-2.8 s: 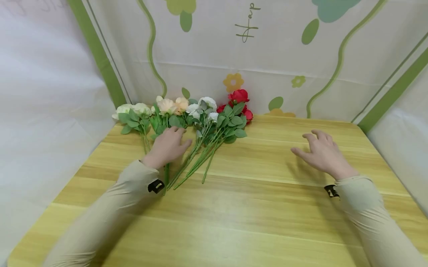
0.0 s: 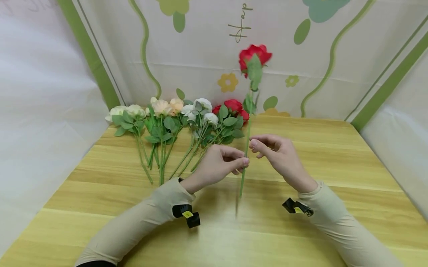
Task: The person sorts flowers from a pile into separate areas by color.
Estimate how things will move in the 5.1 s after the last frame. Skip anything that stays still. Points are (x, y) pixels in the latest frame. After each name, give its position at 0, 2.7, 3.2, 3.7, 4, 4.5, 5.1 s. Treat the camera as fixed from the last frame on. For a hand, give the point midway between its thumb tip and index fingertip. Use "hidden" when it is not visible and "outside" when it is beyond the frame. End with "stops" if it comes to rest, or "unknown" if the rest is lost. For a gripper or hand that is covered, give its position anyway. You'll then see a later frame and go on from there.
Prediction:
red rose: (251, 100) (354, 141) stops
red rose: (225, 128) (225, 128) (225, 128) (225, 128) (225, 128) (224, 126) (227, 87)
left hand: (249, 161) (229, 167) (199, 157) (198, 157) (200, 161) (205, 159) (224, 139)

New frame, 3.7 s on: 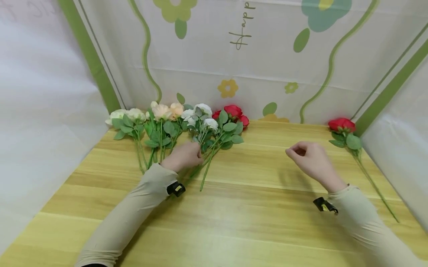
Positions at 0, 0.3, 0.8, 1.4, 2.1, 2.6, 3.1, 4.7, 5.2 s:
red rose: (224, 132) (224, 132) (223, 131) (227, 93) (248, 107) (264, 123) (268, 126) (335, 144) hidden
left hand: (197, 161) (200, 166) (204, 164) (223, 145) (247, 168) (253, 184) (254, 190) (238, 186) (235, 184)
right hand: (289, 151) (277, 154) (268, 158) (259, 163) (255, 158) (259, 158) (258, 162) (346, 165) unknown

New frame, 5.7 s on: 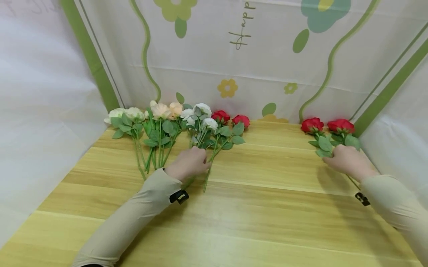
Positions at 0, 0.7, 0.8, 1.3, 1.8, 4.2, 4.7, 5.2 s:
red rose: (217, 139) (217, 139) (218, 139) (228, 124) (245, 116) hidden hidden (342, 143)
left hand: (205, 167) (205, 167) (203, 164) (210, 154) (238, 159) (209, 177) (207, 174) (200, 168)

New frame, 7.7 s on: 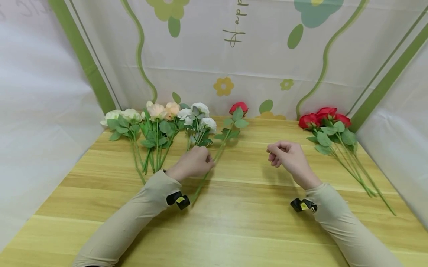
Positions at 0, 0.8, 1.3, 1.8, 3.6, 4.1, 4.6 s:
red rose: (226, 138) (232, 119) (243, 123) (249, 131) hidden hidden (353, 140)
left hand: (209, 166) (229, 156) (242, 168) (247, 181) (206, 168) (196, 168) (184, 162)
right hand: (269, 149) (260, 155) (248, 158) (245, 164) unknown

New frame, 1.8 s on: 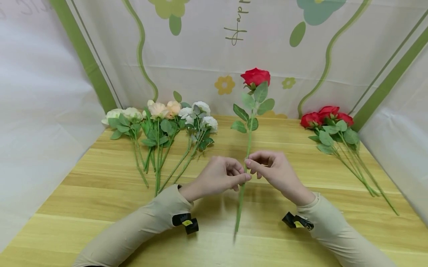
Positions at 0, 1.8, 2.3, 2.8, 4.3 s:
red rose: (251, 130) hidden hidden (356, 140) (356, 140)
left hand: (248, 181) (207, 167) (197, 167) (185, 161) (203, 157)

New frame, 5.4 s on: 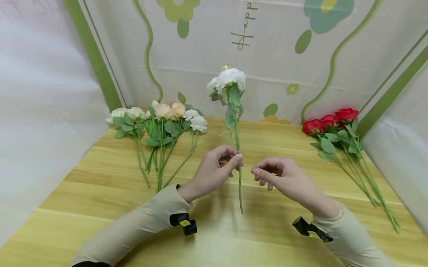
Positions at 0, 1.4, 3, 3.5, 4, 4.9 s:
white flower sprig with bud: (235, 122) (236, 134) (295, 143) (295, 146) stops
left hand: (243, 160) (246, 171) (207, 160) (205, 162) (200, 161) (182, 165)
right hand: (254, 174) (243, 191) (320, 180) (317, 179) (314, 173) (283, 171)

